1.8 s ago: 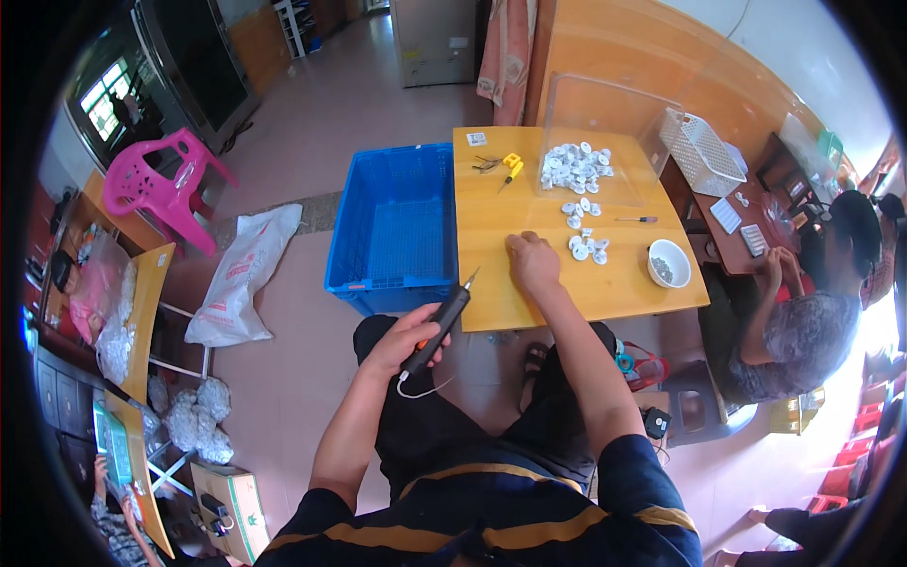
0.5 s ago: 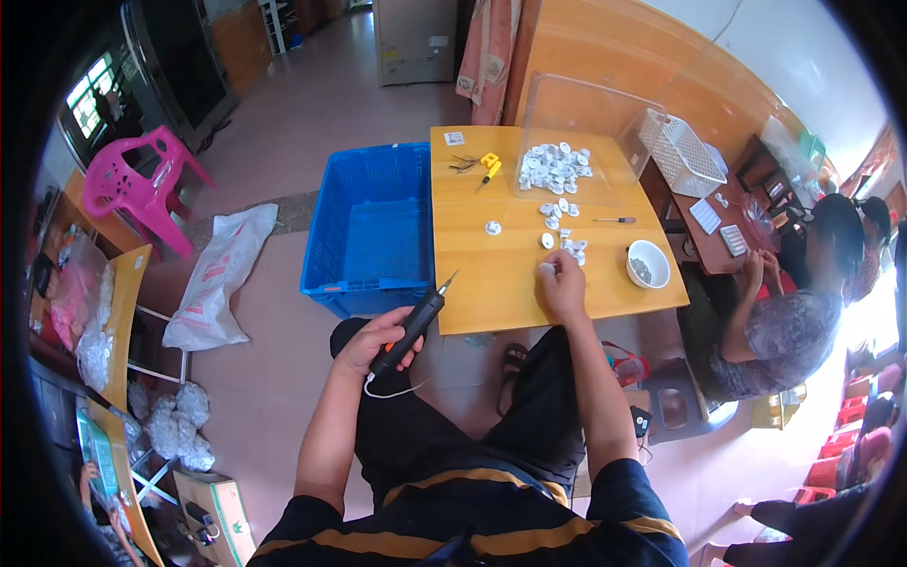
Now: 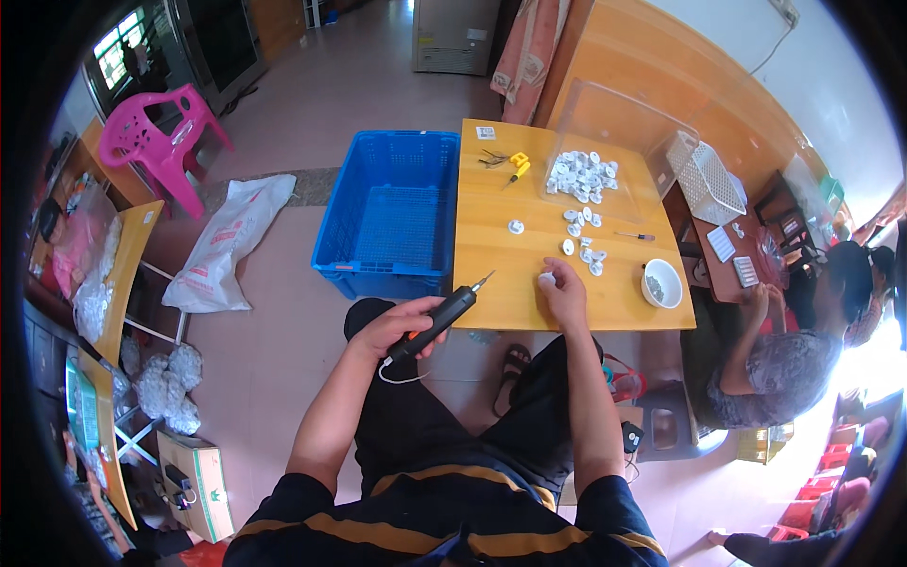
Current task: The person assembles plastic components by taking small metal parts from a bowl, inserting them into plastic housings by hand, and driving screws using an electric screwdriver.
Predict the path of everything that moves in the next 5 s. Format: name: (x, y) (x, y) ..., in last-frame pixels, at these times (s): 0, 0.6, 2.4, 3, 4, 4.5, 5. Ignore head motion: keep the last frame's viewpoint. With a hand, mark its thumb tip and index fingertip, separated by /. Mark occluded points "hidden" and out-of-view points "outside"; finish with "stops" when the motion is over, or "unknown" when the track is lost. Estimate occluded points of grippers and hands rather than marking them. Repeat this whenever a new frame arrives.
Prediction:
black electric screwdriver: (437, 322) (428, 320) (437, 335) (430, 338) (437, 331) (444, 330) (495, 310)
round white plastic housing: (546, 279) (560, 268) (560, 268) (560, 268) (560, 268) (542, 266) (562, 264)
left hand: (430, 320)/(451, 305) (420, 320)/(441, 303) (436, 338)/(456, 316) (427, 334)/(449, 319) (433, 327)/(453, 312) (446, 325)/(463, 310) (503, 315)/(508, 287)
right hand: (542, 276)/(546, 264) (651, 260)/(653, 261) (508, 290)/(506, 283) (496, 294)/(496, 283) (569, 272)/(578, 260) (541, 270)/(547, 262) (561, 262)/(561, 254)

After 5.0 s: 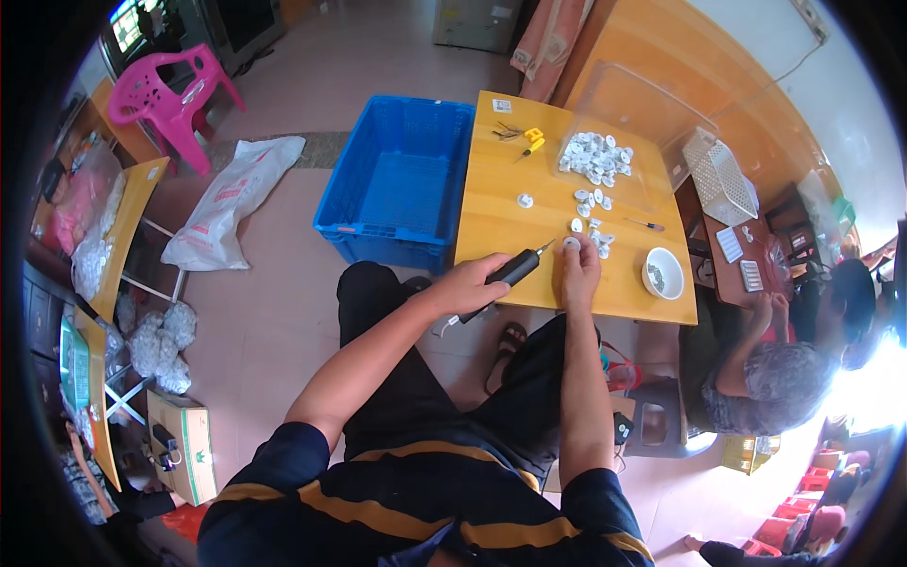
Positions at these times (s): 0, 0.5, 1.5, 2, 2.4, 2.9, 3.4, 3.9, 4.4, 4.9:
left hand: (507, 288)/(514, 261) (519, 287)/(523, 263) (514, 284)/(524, 265) stops

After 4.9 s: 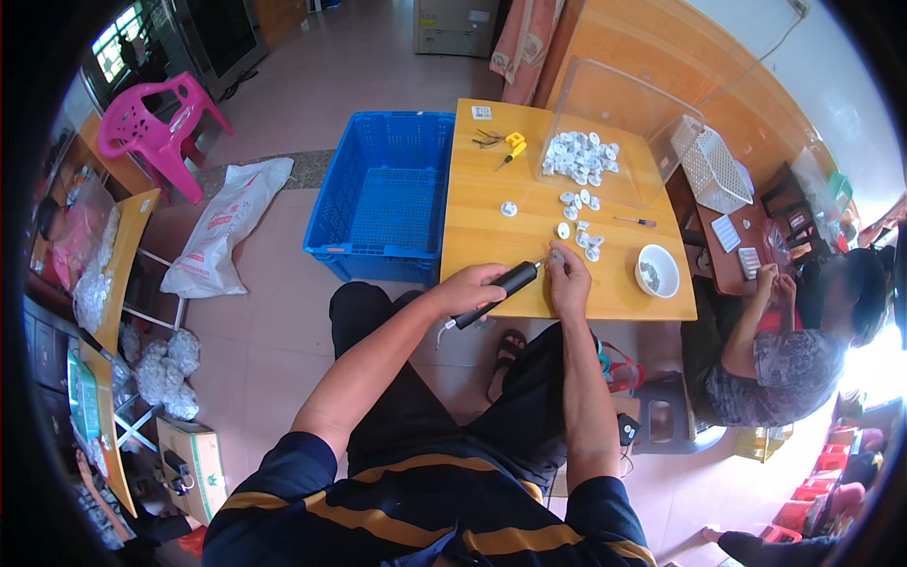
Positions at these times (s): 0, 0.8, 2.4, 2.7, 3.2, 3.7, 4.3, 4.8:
black electric screwdriver: (499, 291) (495, 290) (482, 292) (428, 290) (392, 276) (402, 285) stops
round white plastic housing: (556, 257) (553, 256) (554, 251) (532, 247) (529, 218) stops
left hand: (505, 294)/(515, 278) (502, 292)/(513, 279) (485, 284)/(499, 279) (428, 283)/(445, 270) (380, 274)/(400, 263) (396, 278)/(419, 264) stops
right hand: (552, 258)/(553, 245) (549, 260)/(549, 245) (545, 249)/(549, 236) (528, 249)/(539, 240) (549, 201)/(550, 193) unknown

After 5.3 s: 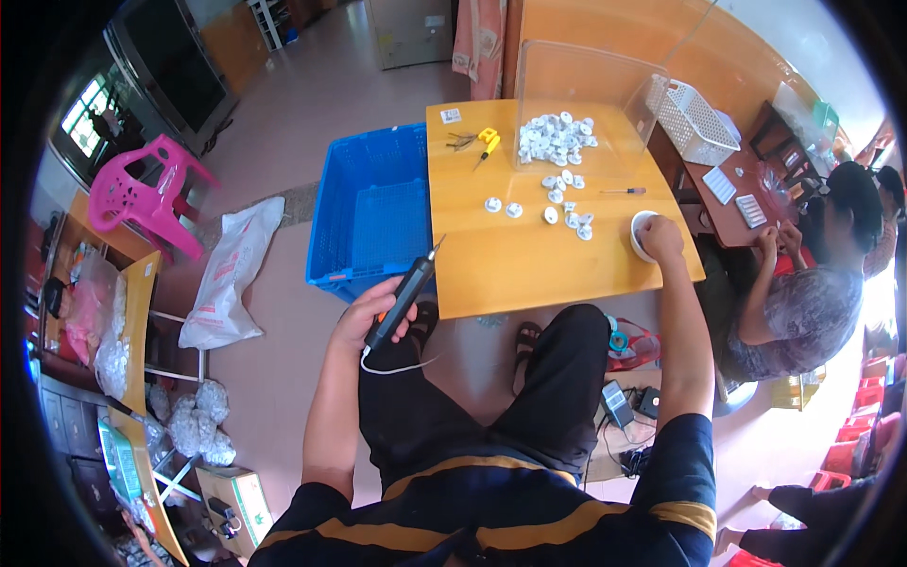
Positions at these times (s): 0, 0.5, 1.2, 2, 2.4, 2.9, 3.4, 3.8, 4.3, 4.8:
black electric screwdriver: (401, 301) (393, 300) (407, 303) (452, 285) (478, 282) (497, 287) (506, 289) (502, 287) (502, 289) (494, 278)
left hand: (392, 297)/(414, 279) (384, 296)/(405, 277) (403, 298)/(424, 279) (451, 282)/(468, 263) (481, 282)/(497, 262) (503, 288)/(518, 268) (510, 290)/(522, 269) (507, 288)/(520, 267) (507, 290)/(521, 270) (498, 276)/(510, 258)
right hand: (643, 228)/(646, 231) (653, 220)/(657, 220) (650, 223)/(653, 223) (607, 218)/(607, 211) (577, 222)/(576, 219) (568, 235)/(568, 228) (568, 238)/(568, 231) (568, 237)/(567, 229) (564, 242)/(564, 234) (579, 228)/(583, 219)

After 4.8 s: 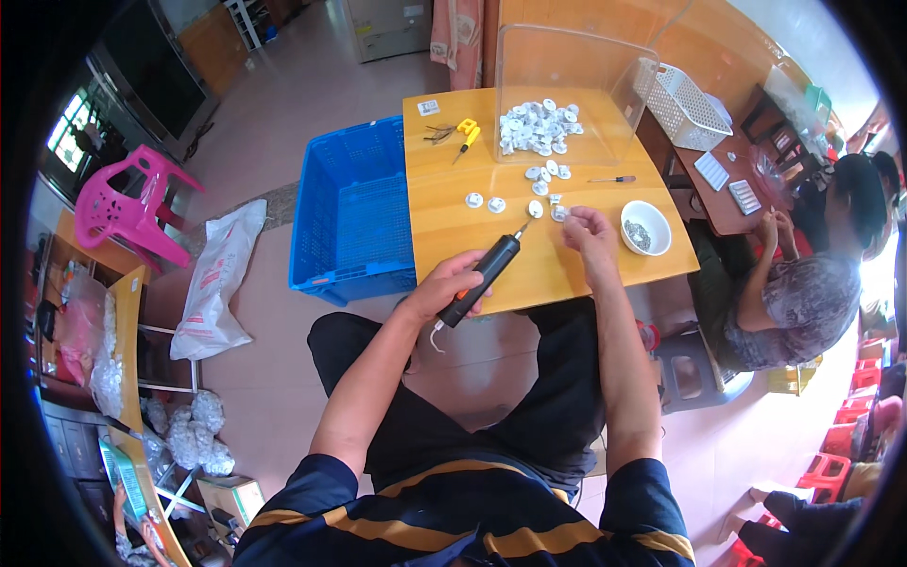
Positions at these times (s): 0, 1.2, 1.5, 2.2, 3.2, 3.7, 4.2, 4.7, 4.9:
black electric screwdriver: (479, 279) (492, 284) stops
round white plastic housing: hidden (580, 222) (575, 227) (564, 239) (558, 236) stops
left hand: (483, 278)/(495, 257) (495, 287)/(508, 263) (496, 287)/(508, 262) (501, 288)/(512, 265) stops
right hand: (567, 223)/(572, 212) (590, 221)/(585, 210) (576, 223)/(577, 214) (556, 238)/(555, 229) (552, 238)/(552, 228) stops

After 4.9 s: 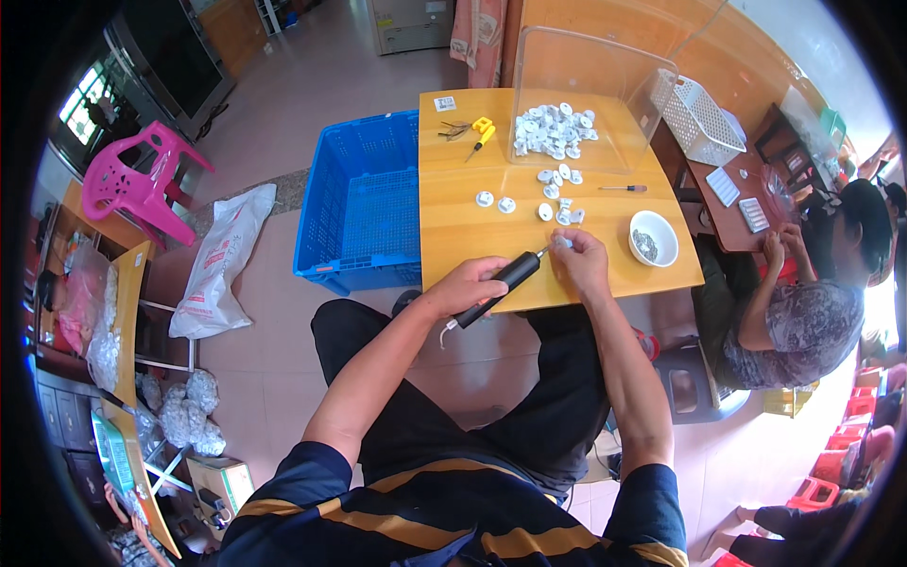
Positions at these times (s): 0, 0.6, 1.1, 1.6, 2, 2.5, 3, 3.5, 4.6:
black electric screwdriver: (497, 288) (497, 288) (497, 287) (478, 266) (469, 260) (473, 263) (478, 266) (487, 269) (502, 282)
round white plastic housing: (563, 241) (563, 242) (562, 242) (560, 221) (519, 239) (476, 175) stops
left hand: (507, 288)/(518, 266) (506, 288)/(517, 267) (504, 287)/(516, 268) (475, 260)/(492, 245) (463, 252)/(483, 239) (470, 257)/(486, 244) (475, 263)/(490, 243) (487, 267)/(497, 245) (506, 287)/(518, 257)
right hand: (554, 245)/(554, 235) (552, 246)/(552, 236) (551, 244)/(550, 235) (553, 225)/(556, 210) (521, 249)/(526, 232) (508, 209)/(506, 188) (657, 221)/(660, 222) (646, 236)/(650, 237) (565, 212)/(568, 211)

